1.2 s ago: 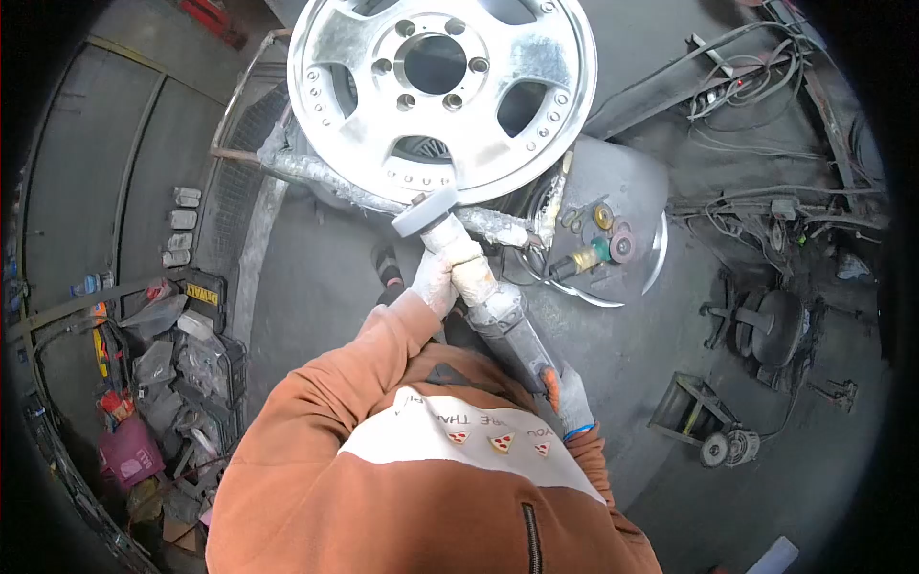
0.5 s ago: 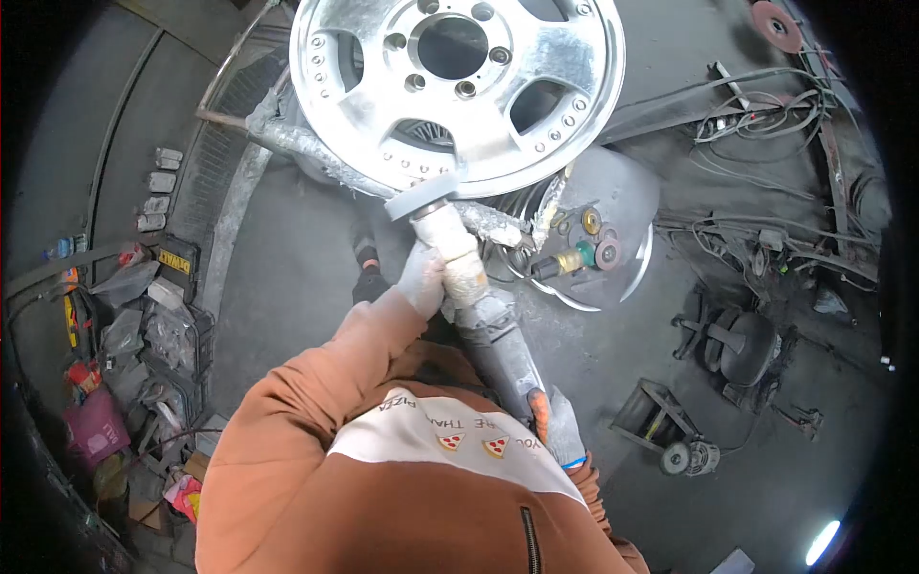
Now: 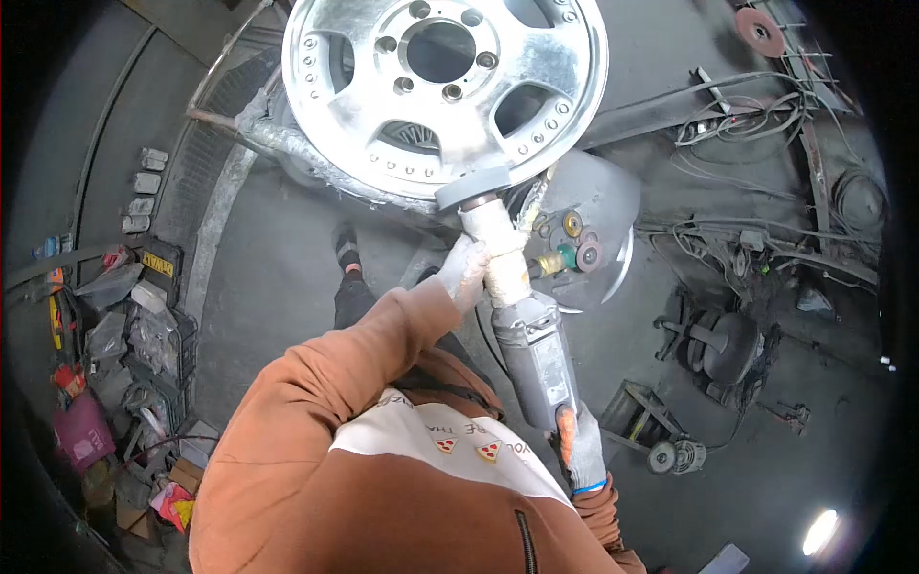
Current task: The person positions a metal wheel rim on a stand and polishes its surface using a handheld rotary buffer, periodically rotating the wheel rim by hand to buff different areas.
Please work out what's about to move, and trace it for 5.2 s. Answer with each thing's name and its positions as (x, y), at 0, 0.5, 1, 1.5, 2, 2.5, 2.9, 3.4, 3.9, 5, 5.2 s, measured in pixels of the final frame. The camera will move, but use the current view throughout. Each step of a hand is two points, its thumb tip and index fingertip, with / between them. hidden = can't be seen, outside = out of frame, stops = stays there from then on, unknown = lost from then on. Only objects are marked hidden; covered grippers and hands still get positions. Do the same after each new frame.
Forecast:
gray handheld rotary buffer: (520, 310) (469, 301) (551, 303) (433, 287) (504, 315) (416, 301) (356, 282) (522, 313) (479, 300) (191, 191) (196, 131)
left hand: (510, 237)/(514, 233) (439, 236)/(450, 235) (525, 245)/(525, 237) (398, 227)/(400, 218) (484, 251)/(491, 239) (396, 236)/(404, 234) (339, 203)/(352, 202) (497, 240)/(511, 236) (454, 251)/(464, 240) (149, 156)/(163, 155) (165, 86)/(184, 85)
right hand: (562, 411)/(561, 410) (525, 378)/(542, 373) (599, 371)/(613, 358) (492, 351)/(515, 341) (548, 394)/(563, 389) (454, 388)/(479, 385) (393, 382)/(413, 385) (569, 403)/(576, 407) (535, 377)/(555, 382) (260, 262)/(284, 262) (253, 213)/(280, 210)

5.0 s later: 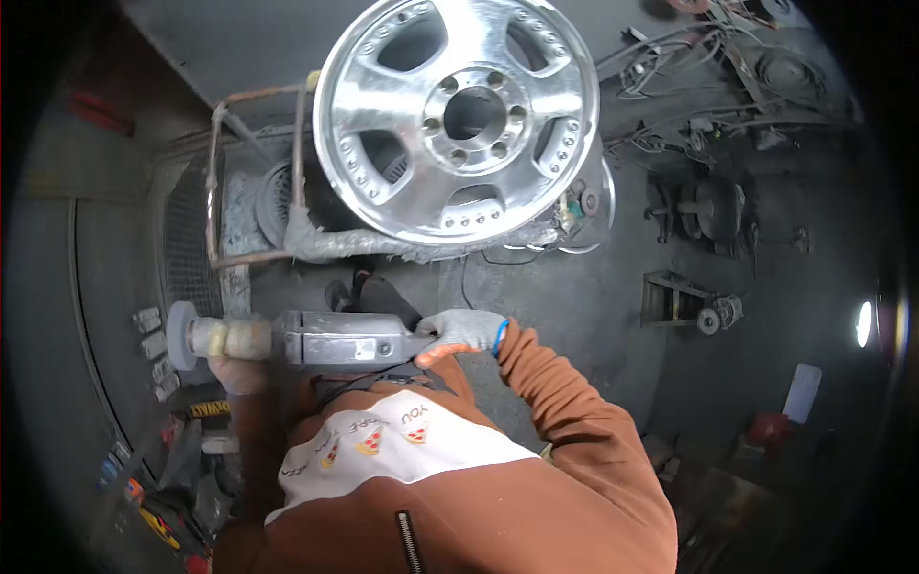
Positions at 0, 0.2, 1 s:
gray handheld rotary buffer: (299, 339) (274, 284) (249, 156)
left hand: (212, 333)/(230, 323) (187, 256)/(209, 244) (263, 106)/(261, 100)
right hand: (420, 356)/(420, 343) (400, 324)/(403, 306) (237, 283)/(261, 278)

